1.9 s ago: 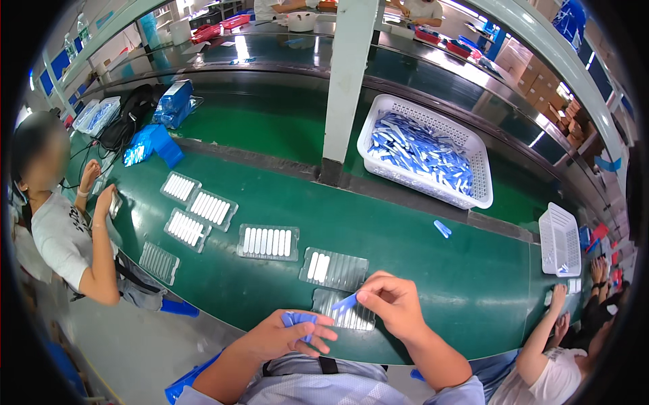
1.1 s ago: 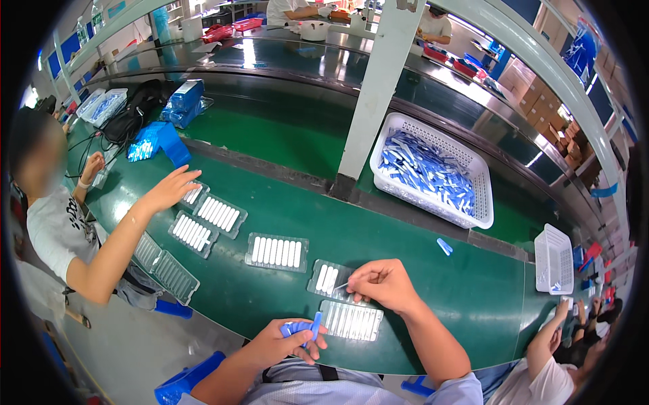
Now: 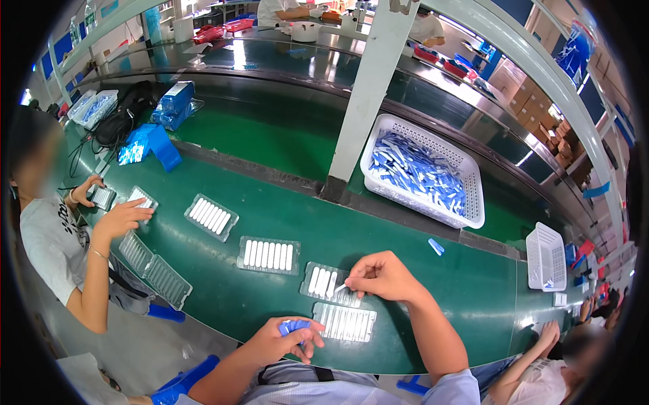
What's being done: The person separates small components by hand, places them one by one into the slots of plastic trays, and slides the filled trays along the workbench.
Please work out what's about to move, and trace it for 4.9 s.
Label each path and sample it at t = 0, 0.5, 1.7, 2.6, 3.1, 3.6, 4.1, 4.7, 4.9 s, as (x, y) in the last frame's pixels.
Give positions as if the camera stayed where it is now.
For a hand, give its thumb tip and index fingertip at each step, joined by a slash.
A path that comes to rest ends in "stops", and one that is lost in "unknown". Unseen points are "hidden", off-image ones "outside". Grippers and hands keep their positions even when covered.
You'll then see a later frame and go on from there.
bunch of small blue-and-white strips: (294, 327) (290, 329) (285, 328) (284, 348) (287, 348) (288, 341) (293, 344) (307, 329) (319, 313)
left hand: (312, 333)/(322, 330) (307, 332)/(321, 329) (300, 333)/(315, 330) (292, 351)/(318, 355) (292, 350)/(318, 355) (290, 341)/(318, 346) (296, 343)/(326, 353) (319, 332)/(332, 319) (318, 316)/(339, 297)
right hand: (351, 282)/(351, 281) (329, 309)/(327, 297) (358, 285)/(355, 283) (339, 323)/(338, 322) (364, 295)/(356, 292) (354, 289)/(364, 261) (317, 341)/(319, 330) (363, 280)/(364, 281) (356, 280)/(354, 267)

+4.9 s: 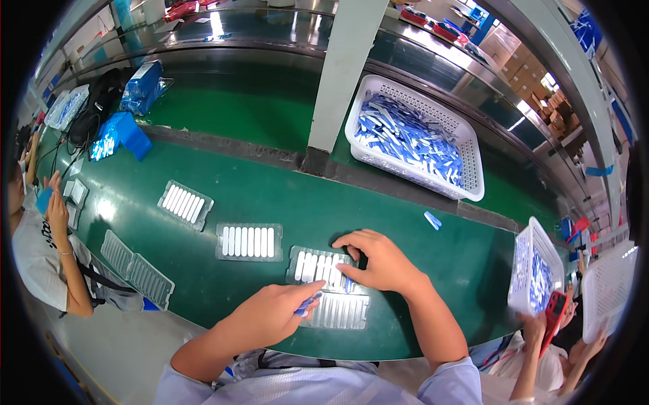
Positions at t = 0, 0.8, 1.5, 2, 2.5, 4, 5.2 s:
bunch of small blue-and-white strips: (307, 303) (285, 277) (284, 287) (284, 285) (284, 282) (229, 289) (134, 294)
clear slotted plastic tray: (320, 268) (320, 268) (320, 268) (320, 268) (320, 268) (322, 273) (277, 223)
left hand: (306, 306)/(327, 284) (295, 283)/(313, 273) (291, 294)/(314, 274) (293, 291)/(315, 276) (293, 286)/(317, 273) (241, 294)/(254, 266) (134, 281)/(126, 262)
right hand: (345, 262)/(342, 249) (361, 263)/(365, 262) (351, 272)/(348, 251) (349, 297)/(346, 272) (357, 292)/(351, 269) (346, 313)/(337, 289) (297, 246)/(297, 230)

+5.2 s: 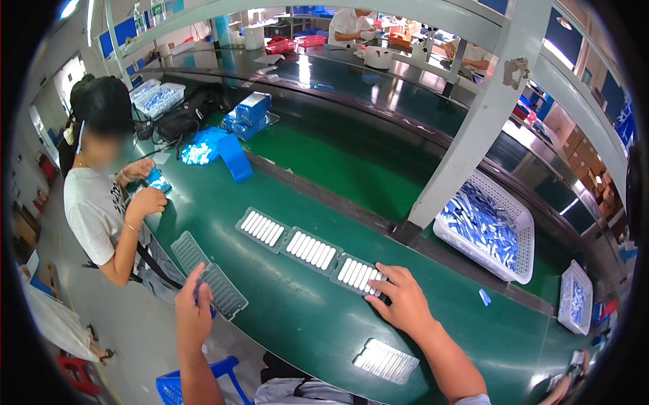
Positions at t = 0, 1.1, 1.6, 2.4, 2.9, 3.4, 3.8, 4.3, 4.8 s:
bunch of small blue-and-white strips: (200, 296) (319, 297) (278, 307) (330, 359) (317, 349) (320, 354) stops
clear slotted plastic tray: (360, 275) (336, 258) stops
clear slotted plastic tray: (386, 361) (369, 341) (375, 329) stops
clear slotted plastic tray: (223, 293) (333, 314) (324, 307) stops
clear slotted plastic tray: (192, 255) (284, 276) stops
small blue-and-white strip: hidden hidden hidden (365, 340) (365, 324) stops
left hand: (206, 285)/(203, 266) (314, 297)/(324, 267) (288, 303)/(298, 285) (341, 361)/(359, 365) (324, 341)/(347, 348) (329, 353)/(349, 360) stops
right hand: (372, 298)/(376, 285) (357, 354)/(361, 324) (360, 343)/(357, 312) (382, 340)/(379, 335) (368, 338)/(370, 326) (391, 314)/(389, 318) (373, 323)/(378, 304) (389, 326)/(387, 324) (376, 328)/(376, 310)

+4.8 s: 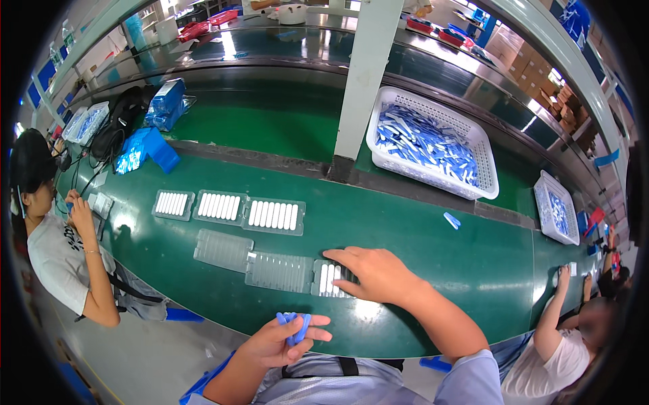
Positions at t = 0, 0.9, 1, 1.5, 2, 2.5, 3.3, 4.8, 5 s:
bunch of small blue-and-white strips: (293, 323) (291, 327) (295, 328) (294, 332) (308, 332) (303, 329) (300, 326) (303, 329) (305, 328)
left hand: (296, 316)/(325, 319) (294, 324)/(325, 327) (298, 323)/(330, 327) (298, 330)/(329, 333) (315, 328)/(346, 334) (309, 326)/(338, 330) (301, 322)/(333, 326) (309, 327)/(338, 328) (310, 326)/(339, 327)
right hand: (339, 280)/(333, 260) (344, 300)/(350, 287) (346, 296)/(349, 284) (348, 303)/(352, 296) (332, 327)/(330, 317) (362, 296)/(366, 293) (373, 308)/(366, 279) (370, 270)/(373, 259) (374, 263)/(375, 260)

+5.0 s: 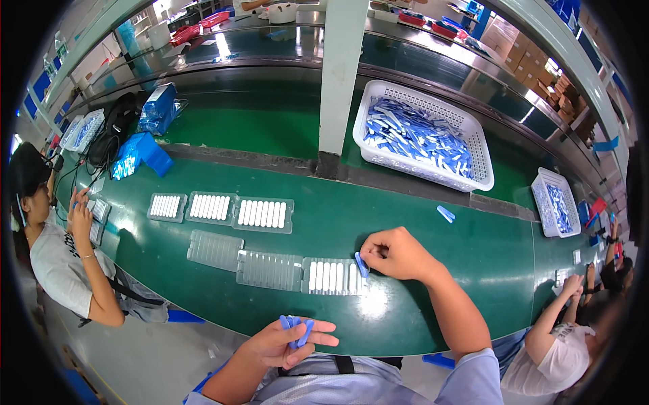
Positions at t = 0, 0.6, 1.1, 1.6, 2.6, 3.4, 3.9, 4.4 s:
bunch of small blue-and-white strips: (296, 327) (296, 328) (297, 325) (308, 332) (304, 334) (268, 316) (262, 316) (252, 314)
small blue-and-white strip: hidden hidden hidden hidden hidden (294, 290) (262, 274) (252, 268)
left hand: (301, 324)/(331, 326) (302, 325)/(330, 327) (302, 323)/(331, 324) (318, 335)/(346, 335) (314, 332)/(343, 333) (271, 309)/(297, 301) (267, 314)/(291, 307) (255, 311)/(279, 304)
right hand: (365, 260)/(367, 257) (359, 266)/(361, 263) (349, 268)/(346, 251) (364, 272)/(362, 273) (327, 333)/(317, 324) (306, 277)/(304, 279) (269, 264)/(268, 260) (257, 262)/(247, 245)

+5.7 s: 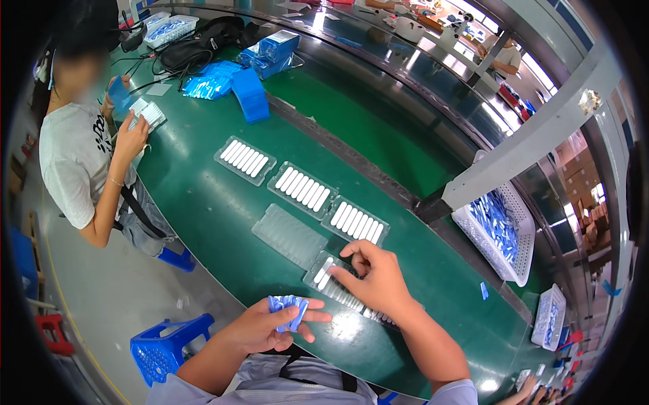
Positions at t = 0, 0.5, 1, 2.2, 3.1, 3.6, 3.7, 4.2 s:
bunch of small blue-and-white strips: (288, 309) (296, 316) (294, 317) (302, 320) (299, 313) stops
small blue-and-white strip: hidden hidden hidden (321, 317) (358, 280) (356, 284) (350, 279) (353, 272)
left hand: (297, 309)/(318, 303) (307, 329)/(328, 311) (302, 326)/(325, 311) (312, 330)/(333, 320) (312, 320)/(330, 310) stops
right hand: (336, 273)/(348, 259) (355, 276)/(356, 276) (343, 282)/(344, 263) (334, 307)/(335, 301) (375, 276)/(371, 272) (359, 286)/(361, 283) (349, 295)/(353, 292) (368, 296)/(358, 282)

